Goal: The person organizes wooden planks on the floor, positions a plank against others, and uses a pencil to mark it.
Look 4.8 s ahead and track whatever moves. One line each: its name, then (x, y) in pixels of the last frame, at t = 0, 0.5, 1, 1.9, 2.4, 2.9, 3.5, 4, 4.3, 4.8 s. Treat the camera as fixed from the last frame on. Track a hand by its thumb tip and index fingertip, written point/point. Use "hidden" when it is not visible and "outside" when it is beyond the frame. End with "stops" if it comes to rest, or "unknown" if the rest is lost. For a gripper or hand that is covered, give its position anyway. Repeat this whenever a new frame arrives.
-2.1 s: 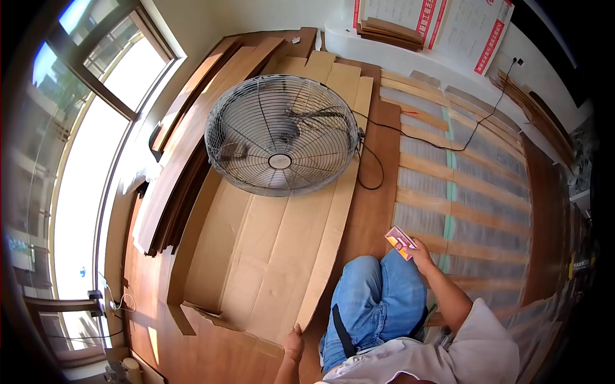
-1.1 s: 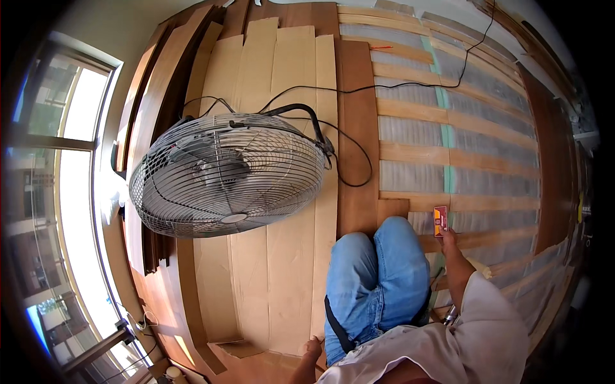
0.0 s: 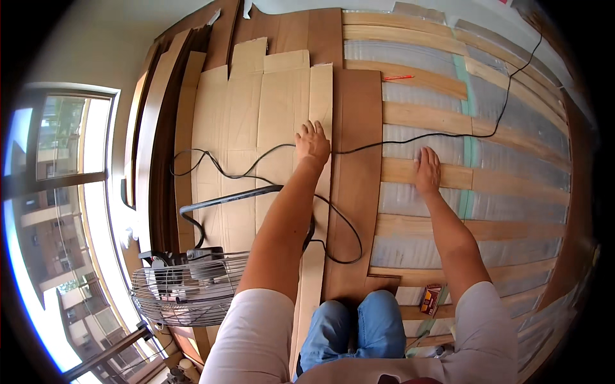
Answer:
flattened cardboard sheet: (259, 178) (259, 178) (259, 178) (259, 178) (259, 178) (259, 178) (270, 177) (253, 198) (259, 179) (326, 228)
left hand: (324, 138)/(315, 121) (288, 144)/(257, 134) (302, 148)/(262, 135) (308, 155)/(267, 143) (262, 128)/(246, 130) (252, 121)/(237, 123) (255, 119)/(240, 122) stops

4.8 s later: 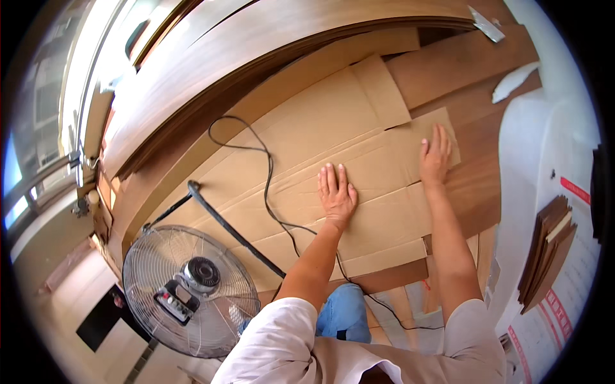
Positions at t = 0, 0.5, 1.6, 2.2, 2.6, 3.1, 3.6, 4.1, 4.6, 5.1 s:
long wooden floor plank: (231, 53) (231, 53) (231, 53) (231, 53) (279, 11) (230, 39) (201, 65) (196, 72) (210, 69) (210, 69)
left hand: (349, 185)/(342, 166) (357, 186)/(349, 166) (306, 111)/(287, 107) (312, 111)/(289, 104) (312, 115)/(289, 109) (222, 21)/(218, 15) (237, 20)/(239, 33) (240, 24)/(241, 32) (234, 28)/(237, 36) (235, 32)/(236, 41)
right hand: (428, 141)/(437, 125) (434, 145)/(441, 129) (436, 158)/(445, 140) (428, 158)/(427, 136) outside outside outside outside outside outside

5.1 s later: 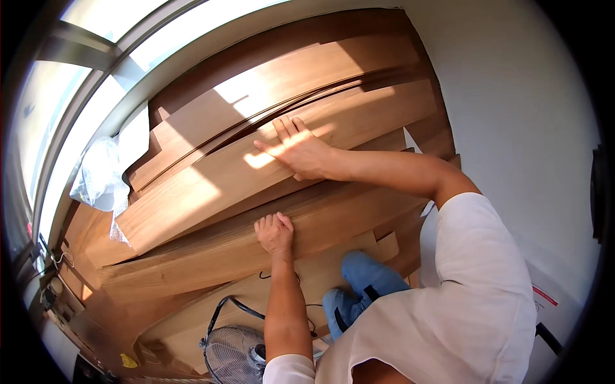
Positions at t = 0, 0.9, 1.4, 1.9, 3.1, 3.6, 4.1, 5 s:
long wooden floor plank: (279, 154) (297, 171) (297, 171) (297, 171) (297, 171) (297, 171) hidden hidden
long wooden floor plank: (269, 86) (273, 86) (297, 100) (369, 226) (414, 318) (402, 339) (376, 357) (368, 353)
left hand: (278, 214)/(280, 221) (279, 214)/(281, 220) (278, 214)/(281, 221) (278, 207)/(280, 216) (394, 296)/(393, 287) (394, 317)/(394, 311) (390, 331)/(389, 326) (377, 337)/(375, 335)
right hand: (295, 169)/(259, 144) (289, 105)/(256, 73) (301, 127)/(267, 95) (398, 248)/(401, 201) (399, 340)/(425, 323) (379, 351)/(400, 341) (381, 354)/(372, 353) (354, 354)/(342, 351)

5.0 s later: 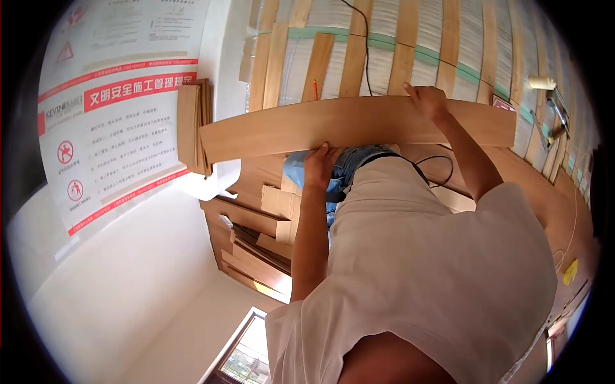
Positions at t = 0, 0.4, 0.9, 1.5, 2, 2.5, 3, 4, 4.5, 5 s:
long wooden floor plank: (360, 122) (369, 128) (362, 133) (374, 134) (351, 121) (356, 114) (400, 102) (388, 74) (364, 70) (364, 70)
red pencil: (315, 89) (315, 89) (315, 89) (315, 89) (315, 89) (315, 89) (315, 89) (315, 89) (325, 97) (332, 102)
black power cord: (367, 62) (367, 62) (372, 90) (487, 74) (377, 47) (273, 79) stops
left hand: (325, 144)/(329, 137) (337, 130)/(334, 125) (338, 135)/(336, 132) (340, 133)/(337, 131) (350, 131)/(346, 125) (351, 126)/(347, 119) (333, 125)/(338, 124) (328, 251)/(331, 250) (344, 251)/(346, 250) (276, 214)/(270, 212)
right hand: (405, 86)/(418, 102) (423, 107)/(433, 124) (369, 99)/(380, 104) (488, 77)/(495, 81) (371, 48)/(374, 48) (367, 101)/(377, 112) (412, 97)/(424, 109) (398, 68)/(414, 74) (335, 89)/(331, 90) (339, 87)/(339, 85)

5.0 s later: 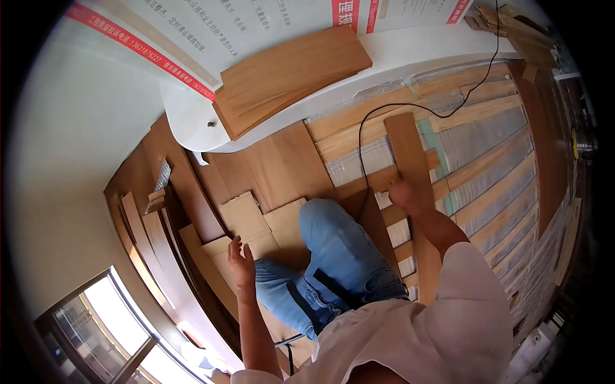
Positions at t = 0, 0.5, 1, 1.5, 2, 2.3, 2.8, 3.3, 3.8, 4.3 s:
short wooden floor plank: (291, 69) (294, 67) (356, 143) (341, 174) (350, 162) (341, 155) (335, 153) stops
red pencil: (383, 201) (388, 218) (375, 171) (385, 174) (379, 161) (370, 155) (361, 152) (352, 157) stops
left hand: (246, 246)/(239, 238) (278, 100)/(281, 48) (350, 197)/(329, 144) (361, 190)/(326, 171) (348, 178)/(329, 169) (332, 171)/(328, 168) (327, 170)/(321, 168) (329, 173)/(320, 170) (328, 167)/(323, 147) (325, 168)/(320, 149)
right hand: (391, 190)/(391, 187) (389, 221)/(391, 221) (377, 173)/(380, 171) (383, 176)/(388, 174) (367, 165)/(365, 162) (359, 162)/(360, 156) (352, 160)/(355, 154) (352, 163)/(357, 157) stops

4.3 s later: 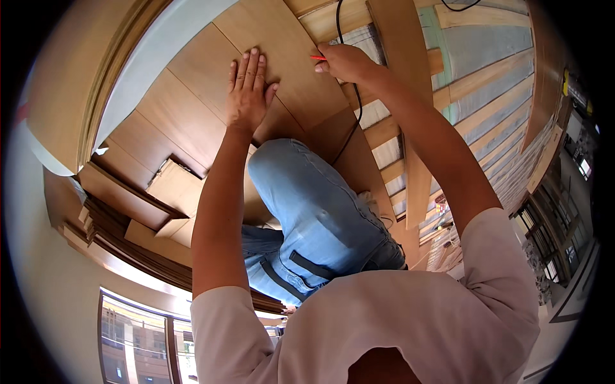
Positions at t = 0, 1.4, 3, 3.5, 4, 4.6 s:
red pencil: (318, 59) (252, 2) (239, 10) outside (330, 6) (317, 20)
right hand: (318, 67)/(329, 59) (242, 3)/(244, 7) (233, 13)/(238, 11) outside (322, 6)/(324, 7) (303, 38)/(321, 33)

